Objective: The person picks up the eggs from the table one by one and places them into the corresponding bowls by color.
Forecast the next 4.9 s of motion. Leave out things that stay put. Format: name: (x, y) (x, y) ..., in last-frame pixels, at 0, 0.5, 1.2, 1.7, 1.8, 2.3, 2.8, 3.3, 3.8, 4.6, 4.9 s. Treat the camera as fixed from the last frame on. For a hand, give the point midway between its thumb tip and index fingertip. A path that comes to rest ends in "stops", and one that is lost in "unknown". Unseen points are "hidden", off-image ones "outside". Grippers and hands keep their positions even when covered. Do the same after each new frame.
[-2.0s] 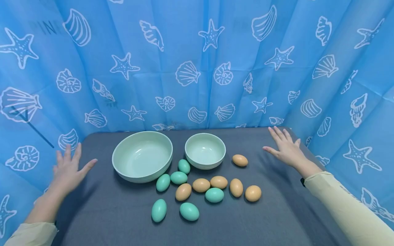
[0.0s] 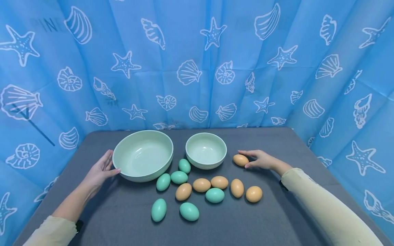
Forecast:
brown egg: (241, 161) (241, 161) (246, 156) (244, 151) (242, 150) (231, 146) (223, 143) (213, 141) (204, 139) (188, 139) (179, 139)
right hand: (245, 159) (245, 160) (250, 154) (249, 149) (247, 149) (236, 144) (227, 142) (218, 139) (209, 137) (194, 136) (185, 137)

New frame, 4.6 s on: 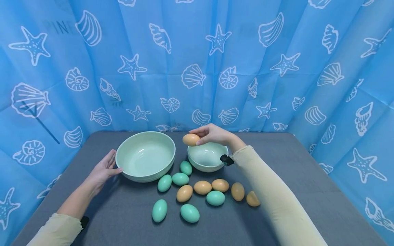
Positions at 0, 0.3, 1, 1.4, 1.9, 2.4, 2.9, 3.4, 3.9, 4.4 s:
brown egg: (191, 140) (183, 140) (161, 149) (153, 155) (152, 166) (151, 168) (147, 168) stops
right hand: (197, 138) (188, 139) (167, 147) (159, 153) (155, 163) (154, 164) (157, 158) (159, 155) (174, 145) (201, 142)

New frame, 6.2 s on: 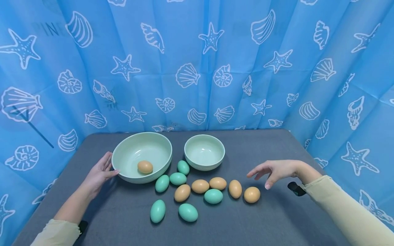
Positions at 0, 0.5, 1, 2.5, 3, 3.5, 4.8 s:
brown egg: (252, 195) (252, 195) (252, 195) (252, 194) (249, 185) (237, 173) (201, 157)
right hand: (260, 181) (259, 187) (257, 189) (255, 192) (253, 183) (241, 170) (208, 153)

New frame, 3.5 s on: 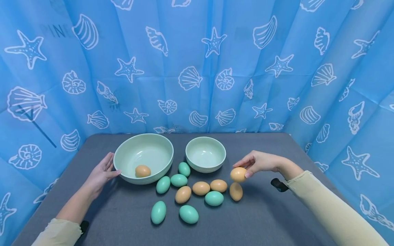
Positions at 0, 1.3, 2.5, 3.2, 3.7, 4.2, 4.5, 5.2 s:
brown egg: (239, 174) (204, 158) (181, 150) (167, 150) (155, 152) (152, 152) (151, 154) (148, 158)
right hand: (243, 172) (209, 154) (187, 147) (173, 148) (161, 150) (157, 151) (155, 154) (152, 155)

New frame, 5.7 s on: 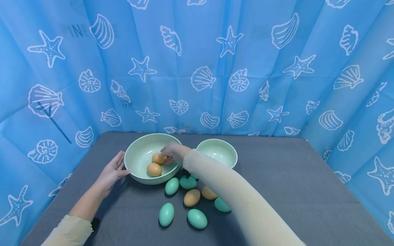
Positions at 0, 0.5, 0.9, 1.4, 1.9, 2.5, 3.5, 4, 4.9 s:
right hand: (163, 155) (173, 145) (189, 141) (206, 138) (220, 141) (238, 149) (251, 176) (252, 190) (249, 198)

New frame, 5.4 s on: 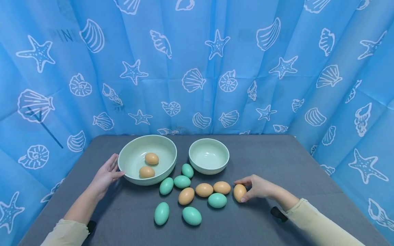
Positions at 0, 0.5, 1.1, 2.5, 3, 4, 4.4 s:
brown egg: (240, 193) (240, 189) (231, 179) (206, 159) (198, 154) (178, 146) (171, 149)
right hand: (242, 192) (241, 188) (231, 178) (207, 158) (200, 152) (180, 144) (173, 147)

